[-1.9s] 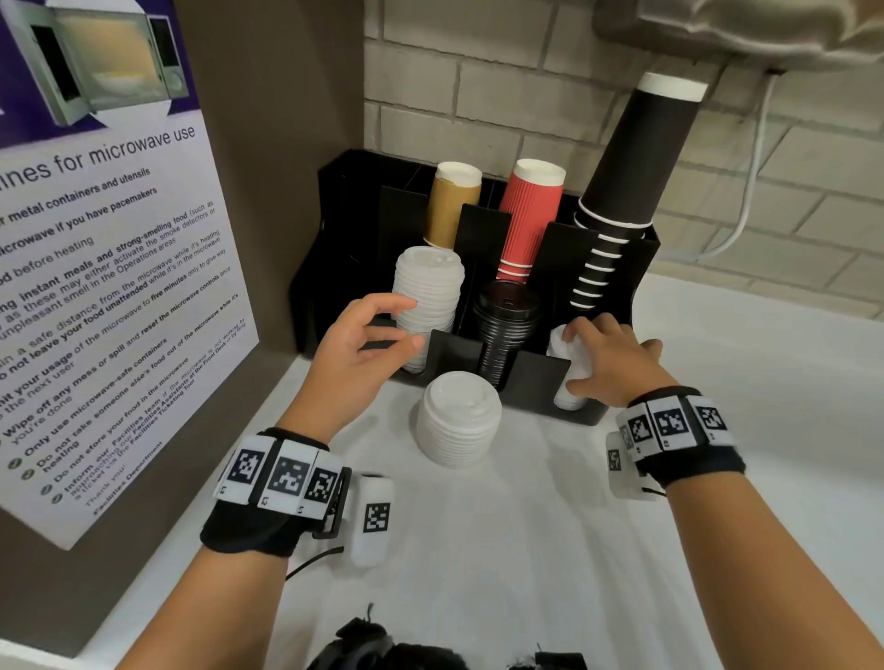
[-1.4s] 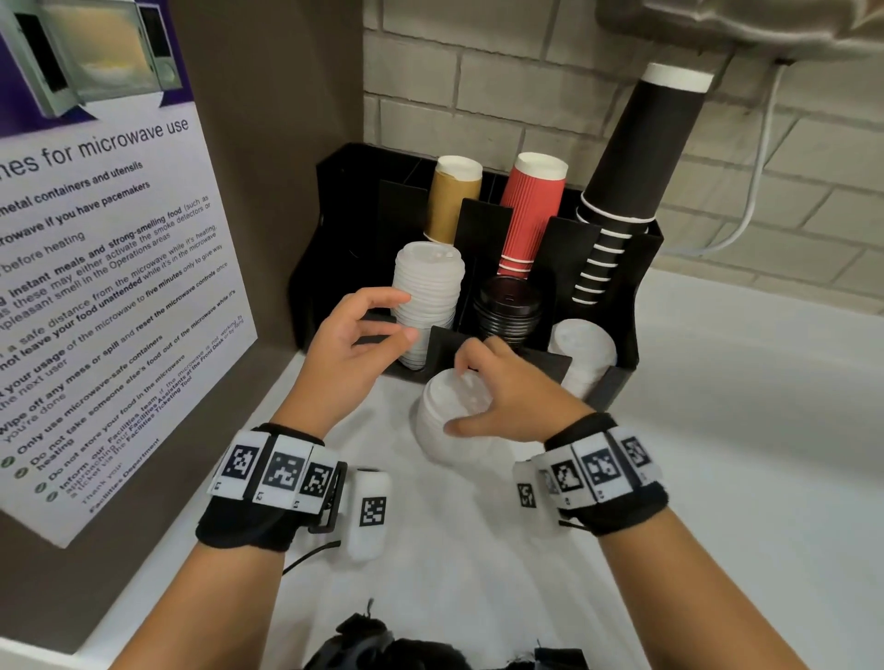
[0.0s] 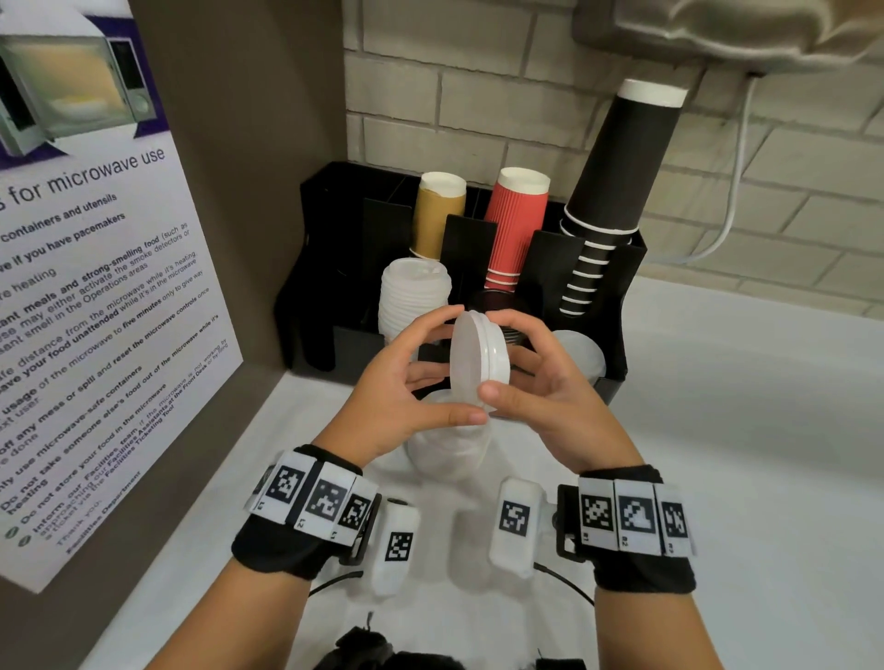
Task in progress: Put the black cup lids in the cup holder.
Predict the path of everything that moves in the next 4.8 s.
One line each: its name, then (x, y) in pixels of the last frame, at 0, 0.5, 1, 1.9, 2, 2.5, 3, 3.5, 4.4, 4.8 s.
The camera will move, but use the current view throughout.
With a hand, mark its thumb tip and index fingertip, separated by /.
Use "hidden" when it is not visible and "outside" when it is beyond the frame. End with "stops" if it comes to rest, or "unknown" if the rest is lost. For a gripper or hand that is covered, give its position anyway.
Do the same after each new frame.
small stack of white cup lids: (478, 361) (485, 364) (592, 300) (561, 348) (563, 348) (578, 351) (578, 351) (578, 351) hidden hidden
small stack of white cup lids: (447, 432) (447, 432) (447, 432) (447, 432) (447, 432) (432, 425) (465, 363) (471, 353) (573, 327) (566, 341)
left hand: (491, 420)/(465, 305) (488, 422)/(471, 306) (431, 355)/(416, 303) (413, 349)/(410, 316) (416, 351)/(415, 319) (416, 356)/(413, 320) (460, 399)/(433, 311) (482, 413)/(454, 293) (431, 360)/(428, 323) (426, 359)/(423, 322)
right hand: (477, 390)/(484, 316) (481, 394)/(495, 323) (576, 331)/(590, 266) (552, 368)/(545, 317) (502, 367)/(495, 333) (423, 467)/(432, 401) (445, 376)/(475, 325) (460, 375)/(473, 305) (564, 354)/(567, 299) (567, 378)/(557, 318)

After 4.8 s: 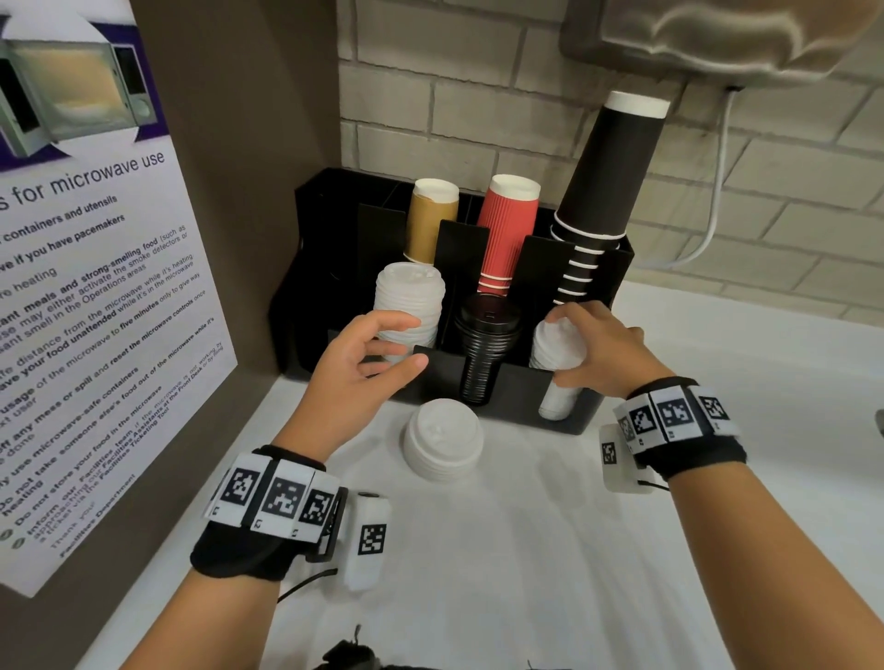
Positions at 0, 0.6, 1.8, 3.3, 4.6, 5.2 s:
small stack of white cup lids: (445, 432) (445, 432) (469, 370) (579, 316) (546, 334) (567, 337)
small stack of white cup lids: hidden hidden (443, 444) (443, 444) (443, 444) (426, 456)
left hand: (421, 361)/(418, 324) (416, 357)/(413, 324) (454, 413)/(431, 315) (404, 359)/(402, 318) stops
right hand: (559, 379)/(548, 320) (552, 371)/(542, 319) (451, 384)/(479, 330) (567, 344)/(570, 283) (532, 348)/(527, 298) (429, 505)/(414, 429)

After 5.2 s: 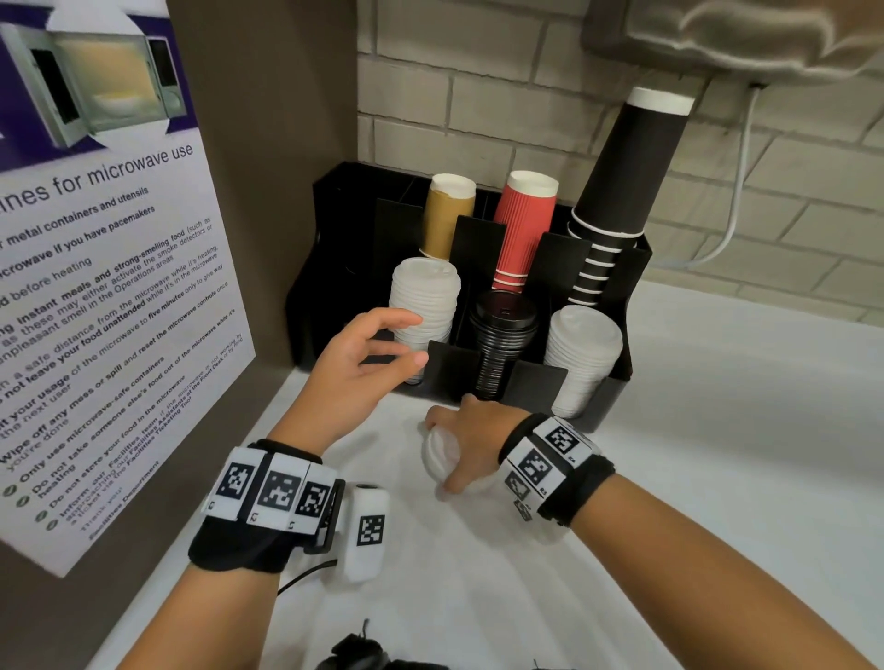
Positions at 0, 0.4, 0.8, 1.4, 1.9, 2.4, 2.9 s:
small stack of white cup lids: (441, 450) (479, 361) (491, 369) (489, 366) (609, 298) (572, 322) (566, 323)
left hand: (421, 354)/(422, 319) (479, 431)/(468, 313) (492, 423)/(483, 319) (503, 427)/(481, 313) (429, 356)/(427, 316) (429, 356)/(428, 321) (436, 352)/(436, 318)
right hand: (442, 499)/(427, 424) (456, 403)/(463, 316) (482, 397)/(485, 316) (469, 399)/(483, 317) (589, 321)/(602, 269) (568, 349)/(556, 293) (560, 345)/(564, 291)

